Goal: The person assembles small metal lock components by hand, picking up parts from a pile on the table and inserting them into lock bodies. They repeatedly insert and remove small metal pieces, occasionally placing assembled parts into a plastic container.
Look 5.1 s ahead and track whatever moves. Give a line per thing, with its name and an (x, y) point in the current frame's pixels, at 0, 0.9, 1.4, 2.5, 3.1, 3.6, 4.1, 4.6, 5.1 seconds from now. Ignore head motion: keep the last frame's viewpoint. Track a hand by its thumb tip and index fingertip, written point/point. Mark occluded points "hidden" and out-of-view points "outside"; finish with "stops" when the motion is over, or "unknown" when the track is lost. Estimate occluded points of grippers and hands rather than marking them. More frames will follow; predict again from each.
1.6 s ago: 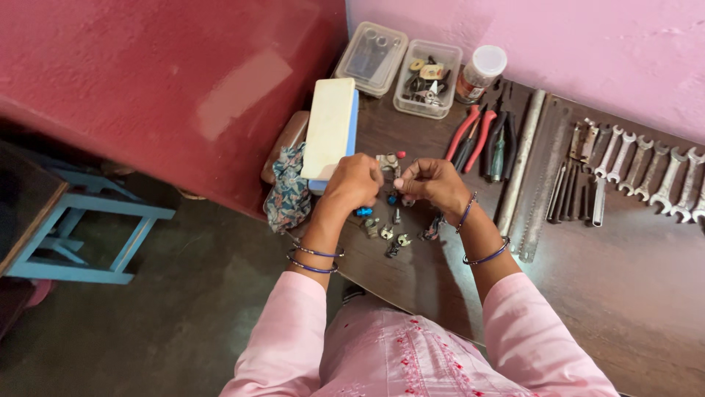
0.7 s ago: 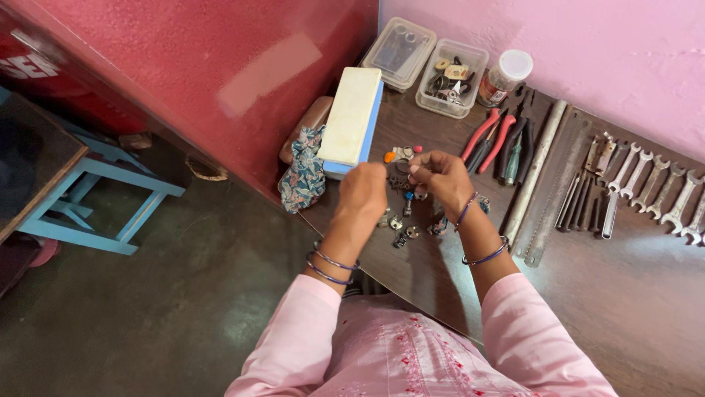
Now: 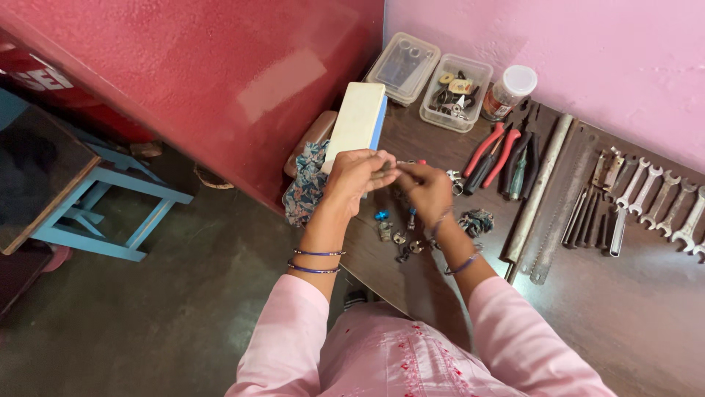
small floral rag: (473, 223) (473, 223) (473, 223) (473, 223) (473, 223) (473, 223) (474, 218) (459, 210) (439, 180)
tiny metal piece: (399, 165) hidden hidden (430, 171) (453, 114) hidden hidden hidden hidden
left hand: (383, 153)/(391, 160) (396, 222)/(397, 207) (400, 202)/(404, 198) (425, 171)/(427, 167) (424, 101)/(426, 93) (444, 136)/(450, 123) (429, 174)/(434, 162) (464, 186)/(468, 177) (407, 143)/(412, 156)
right hand: (397, 174)/(398, 164) (455, 169)/(435, 166) (452, 172)/(437, 169) (445, 170)/(439, 163) (480, 119)/(474, 103) (481, 145)/(476, 130) (460, 235)/(461, 213) (458, 189)/(467, 181) (461, 176)/(457, 162)

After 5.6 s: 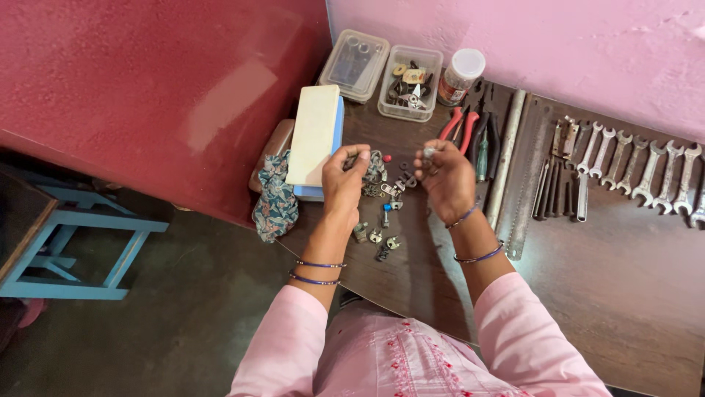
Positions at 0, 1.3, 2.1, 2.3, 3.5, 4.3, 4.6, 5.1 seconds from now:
small floral rag: (372, 165) (410, 149) (419, 168) (407, 159) (396, 153) (370, 139) (369, 136) (352, 138)
small silver metal part: (430, 154) (417, 170) (417, 175) (411, 176) (400, 163) (413, 104) (416, 101) hidden
left hand: (370, 151)/(371, 146) (409, 155)/(408, 144) (415, 177)/(421, 143) (405, 163)/(411, 152) (396, 155)/(390, 144) (366, 123)/(372, 133) (364, 122)/(371, 132) (345, 126)/(354, 134)
right hand: (434, 153)/(431, 147) (468, 136)/(411, 139) (454, 134)/(415, 142) (443, 139)/(403, 144) (399, 164)/(394, 161) (431, 105)/(428, 98) (430, 122)/(429, 109) (385, 159)/(383, 157)

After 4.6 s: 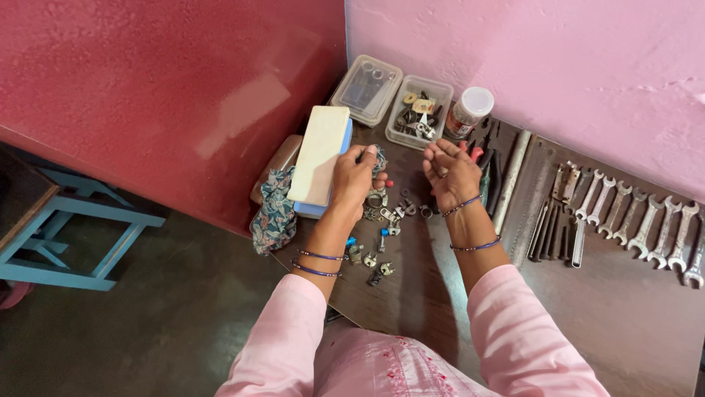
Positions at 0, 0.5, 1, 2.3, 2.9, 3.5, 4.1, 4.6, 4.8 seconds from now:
small floral rag: (378, 161) (362, 162) (353, 166) hidden hidden hidden hidden hidden hidden
metal part with orange and red knobs: (386, 184) (386, 184) hidden (384, 176) (414, 137) (417, 95) stops
left hand: (374, 147)/(380, 157) (355, 149)/(363, 157) (348, 156)/(355, 161) (380, 177)/(381, 163) (405, 136)/(410, 143) (416, 115)/(423, 103) (374, 192)/(374, 184) (366, 205)/(370, 193) (367, 193)/(372, 172)
right hand: (438, 152)/(438, 140) (390, 184)/(389, 182) (370, 201)/(365, 187) (393, 173)/(402, 173) (417, 149)/(418, 134) (429, 156)/(429, 145) (402, 232)/(396, 220) (398, 241)/(394, 226) (395, 236)/(399, 228)

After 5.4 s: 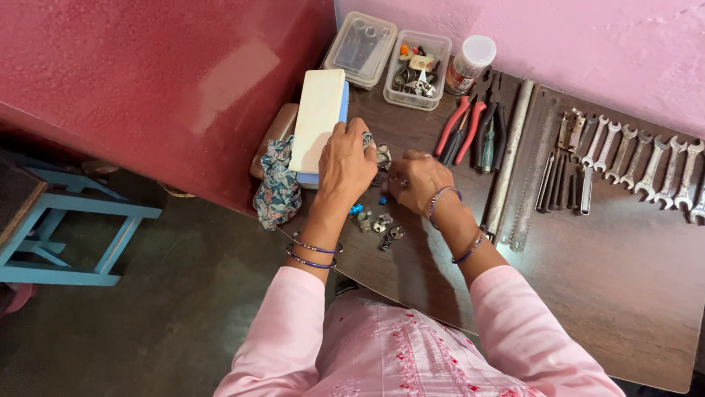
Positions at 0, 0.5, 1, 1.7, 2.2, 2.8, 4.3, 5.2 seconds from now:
small floral rag: (368, 141) (377, 155) hidden hidden hidden hidden (398, 150) (403, 152)
small dark metal bracket: (400, 182) (387, 156) (409, 141) (418, 67) hidden hidden hidden hidden
curved shiny metal part: hidden hidden hidden hidden hidden (385, 162) (412, 151) (411, 149)
left hand: (372, 146)/(361, 135) (363, 161)/(372, 134) (398, 134)/(399, 138) (407, 71)/(411, 62) (393, 129)/(394, 122) (363, 169)/(367, 148) (396, 154)/(404, 136) (399, 157)/(403, 139)
right hand: (390, 187)/(394, 180) (386, 156)/(379, 148) (419, 140)/(412, 141) (439, 120)/(428, 109) (426, 132)/(418, 125) (390, 171)/(386, 162) (411, 149)/(413, 150) (410, 147)/(411, 149)

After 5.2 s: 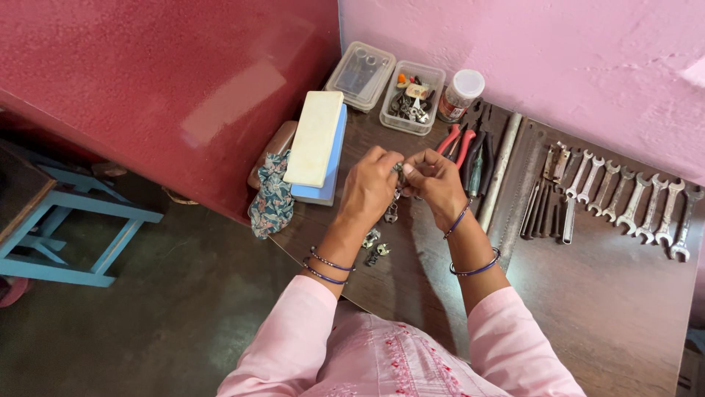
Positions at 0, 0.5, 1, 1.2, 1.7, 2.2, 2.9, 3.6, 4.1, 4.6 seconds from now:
small floral rag: (398, 170) (400, 176) (398, 179) (394, 170) (390, 171) (386, 173) (370, 158) (355, 156) stops
curved shiny metal part: (405, 168) (405, 170) (404, 171) (403, 172) (405, 175) (406, 164) (401, 170) (415, 129) (424, 89) (432, 82)
left hand: (394, 173)/(398, 157) (392, 174)/(397, 161) (390, 173)/(395, 164) (392, 173)/(392, 162) (391, 173)/(395, 167) (389, 165)/(393, 165) (384, 147)/(374, 153) (416, 135)/(410, 119) (430, 87)/(415, 86) (424, 92)/(425, 82)
right hand: (404, 165)/(406, 168) (404, 167)/(404, 170) (402, 169)/(403, 172) (402, 171)/(403, 171) (403, 173)/(403, 173) (406, 171)/(411, 149) (408, 166)/(407, 160) (430, 134)/(427, 122) (430, 117)/(435, 103) (430, 123)/(433, 108)

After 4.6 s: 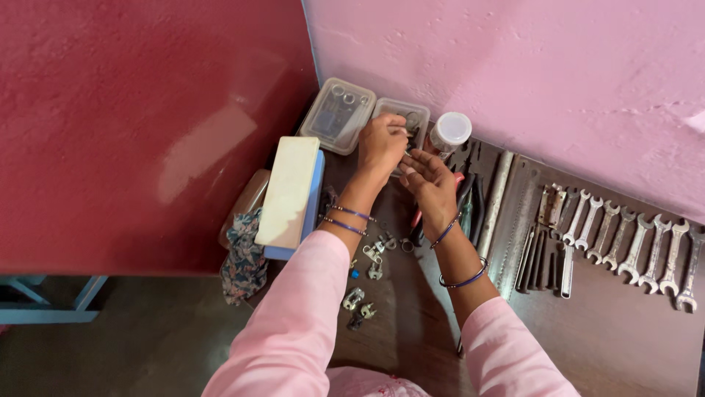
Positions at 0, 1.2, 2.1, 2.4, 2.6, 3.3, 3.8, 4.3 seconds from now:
small floral rag: (329, 201) (329, 201) (329, 201) (341, 198) (350, 206) (357, 219) (375, 237) (383, 242)
grey slotted metal part: hidden (386, 251) (384, 250) (388, 250) (389, 247) (404, 244) (375, 252) (390, 248)
left hand: (402, 134)/(403, 122) (379, 255)/(375, 241) (355, 252)/(365, 235) (341, 235)/(341, 215) (344, 235)/(346, 223) (367, 219)/(366, 225) (373, 247)/(376, 239) (384, 258)/(381, 242)
right hand: (409, 171)/(412, 151) (393, 262)/(392, 248) (386, 261)/(391, 239) (388, 258)/(393, 243) (389, 258)/(394, 239) (411, 244)/(405, 239) (380, 257)/(380, 246) (389, 251)/(387, 250)

